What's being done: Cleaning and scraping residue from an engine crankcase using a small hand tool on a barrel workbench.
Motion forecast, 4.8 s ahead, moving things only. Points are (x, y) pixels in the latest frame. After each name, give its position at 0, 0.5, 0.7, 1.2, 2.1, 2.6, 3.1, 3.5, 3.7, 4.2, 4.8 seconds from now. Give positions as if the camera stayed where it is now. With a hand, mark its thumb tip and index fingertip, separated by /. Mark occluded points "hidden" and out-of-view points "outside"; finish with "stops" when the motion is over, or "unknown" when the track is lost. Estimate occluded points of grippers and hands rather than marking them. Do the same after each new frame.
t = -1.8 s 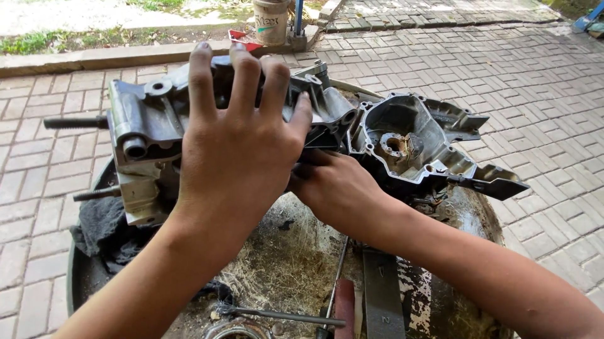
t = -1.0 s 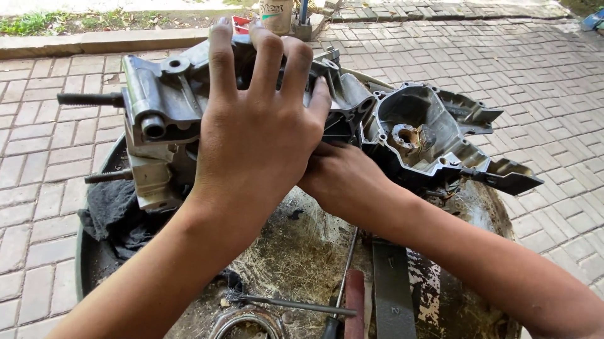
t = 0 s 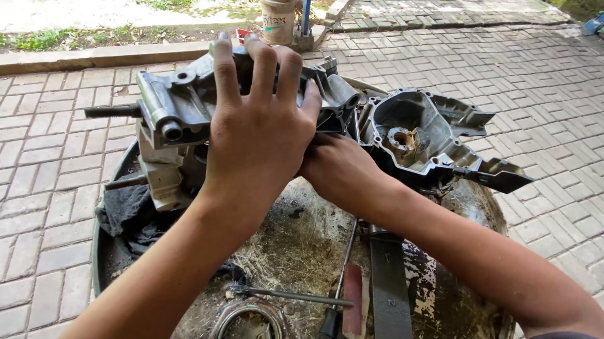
left hand: (303, 83)/(299, 80) (300, 97)/(304, 83) (302, 83)/(298, 81) (294, 92)/(296, 86) (308, 86)/(303, 79) (307, 86)/(303, 81) (302, 98)/(301, 87) (300, 96)/(310, 83) (298, 95)/(308, 84) (301, 92)/(305, 84) (308, 91)/(308, 81)
right hand: (307, 164)/(301, 169) (309, 168)/(302, 171) (301, 192)/(292, 195) (295, 188)/(294, 194) (303, 194)/(291, 190) (300, 186)/(292, 184) (303, 179)/(288, 177) (301, 164)/(297, 166) (304, 164)/(303, 168) (301, 168)/(302, 172) (364, 164)/(357, 160)

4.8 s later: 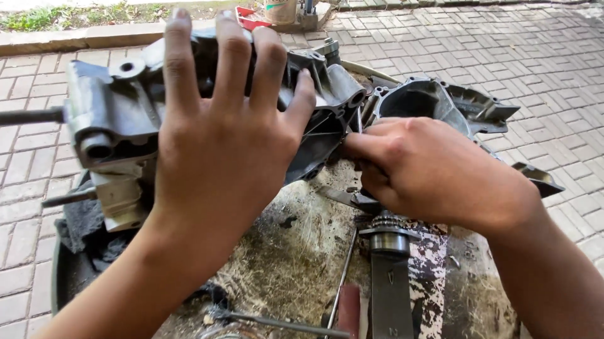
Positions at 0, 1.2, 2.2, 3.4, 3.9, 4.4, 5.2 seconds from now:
aluminium crankcase half with studs: (212, 121) (215, 123) (221, 124) (225, 127) (227, 125) (220, 123) (213, 122)
left hand: (295, 85)/(296, 72) (274, 100)/(290, 65) (280, 104)/(299, 70) (284, 100)/(304, 69) (284, 103)/(307, 72) (289, 98)/(309, 71) (290, 82)/(295, 69)
right hand: (365, 173)/(357, 166) (360, 171)/(354, 165) (331, 222)/(271, 173) (322, 208)/(278, 172) (328, 182)/(327, 173) (318, 205)/(303, 192) (303, 174)/(299, 178)

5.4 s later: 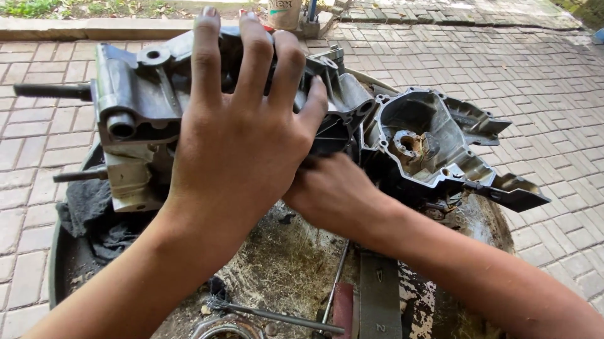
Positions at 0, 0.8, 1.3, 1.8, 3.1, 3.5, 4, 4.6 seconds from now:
small dark grey abrasive piece: hidden hidden hidden hidden hidden (322, 193) (303, 213) (314, 177)
left hand: (306, 80)/(301, 72) (299, 82)/(302, 71) (298, 85)/(304, 68) (303, 84)/(310, 74) (297, 102)/(317, 75) (300, 100)/(317, 76) (301, 99)/(318, 75) (300, 87)/(308, 73)
right hand: (297, 184)/(297, 190) (313, 169)/(325, 185) (300, 180)/(308, 195) (344, 183)/(357, 187) (343, 214)/(339, 207) (329, 207)/(321, 201) (312, 228)/(299, 221) (321, 186)/(318, 182)

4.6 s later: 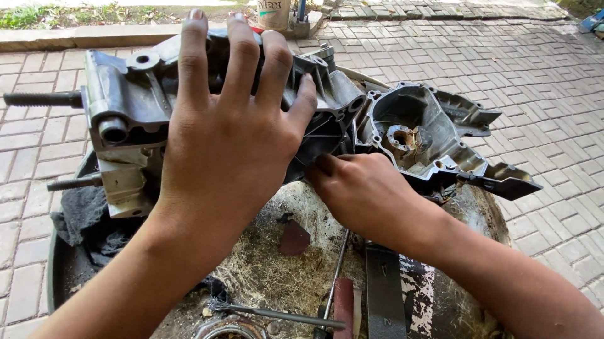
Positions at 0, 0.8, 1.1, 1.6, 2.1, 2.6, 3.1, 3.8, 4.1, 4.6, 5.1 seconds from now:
left hand: (291, 84)/(299, 70) (293, 85)/(299, 73) (292, 93)/(306, 73) (294, 93)/(306, 73) (295, 97)/(308, 73) (293, 99)/(307, 77) (294, 95)/(311, 72) (293, 97)/(311, 74) (295, 95)/(311, 73) (293, 94)/(304, 75) (290, 100)/(303, 78)
right hand: (317, 182)/(314, 178) (302, 185)/(305, 181) (303, 180)/(304, 175) (311, 188)/(318, 197) (312, 178)/(325, 180) (315, 184)/(323, 195) (315, 191)/(310, 189) (326, 181)/(326, 188) (313, 186)/(321, 192) (322, 180)/(321, 177) (316, 188)/(316, 193)

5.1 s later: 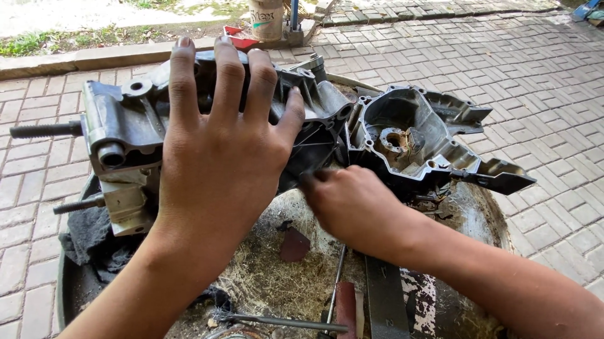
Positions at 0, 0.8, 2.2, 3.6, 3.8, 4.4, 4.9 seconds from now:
left hand: (278, 112)/(289, 90) (280, 108)/(291, 89) (292, 94)/(286, 83) (296, 88)/(282, 78) (295, 90)/(283, 80) (296, 93)/(285, 84) (289, 97)/(290, 85)
right hand: (311, 194)/(312, 199) (303, 181)/(309, 189) (304, 187)/(306, 183) (299, 194)/(294, 189) (303, 191)/(291, 186) (305, 189)/(284, 178) (302, 197)/(278, 181)

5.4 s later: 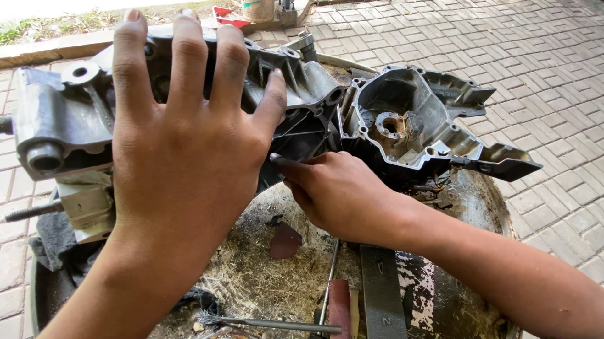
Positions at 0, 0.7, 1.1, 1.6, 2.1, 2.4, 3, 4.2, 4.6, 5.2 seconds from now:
aluminium crankcase half with studs: (181, 124) (185, 126) (193, 122) (192, 123) (192, 122) (191, 122) (185, 124) (179, 123) stops
small dark grey abrasive piece: hidden (292, 167) (284, 169) (281, 168) (287, 170) (278, 168) (290, 174) (279, 177) stops
left hand: (266, 84)/(269, 67) (274, 87)/(259, 63) (283, 75)/(255, 65) (285, 73)/(252, 64) (286, 70)/(255, 65) (283, 74)/(254, 63) (276, 81)/(261, 66) (267, 73)/(262, 63) (269, 69)/(256, 64) (275, 63)/(244, 62)
right hand: (290, 184)/(274, 170) (289, 175)/(284, 166) (296, 170)/(277, 165) (297, 170)/(286, 164) (308, 176)/(291, 178) (301, 173)/(280, 159) (312, 179)/(302, 181) (293, 186)/(282, 188) (292, 186)/(284, 190) (293, 186)/(278, 187)

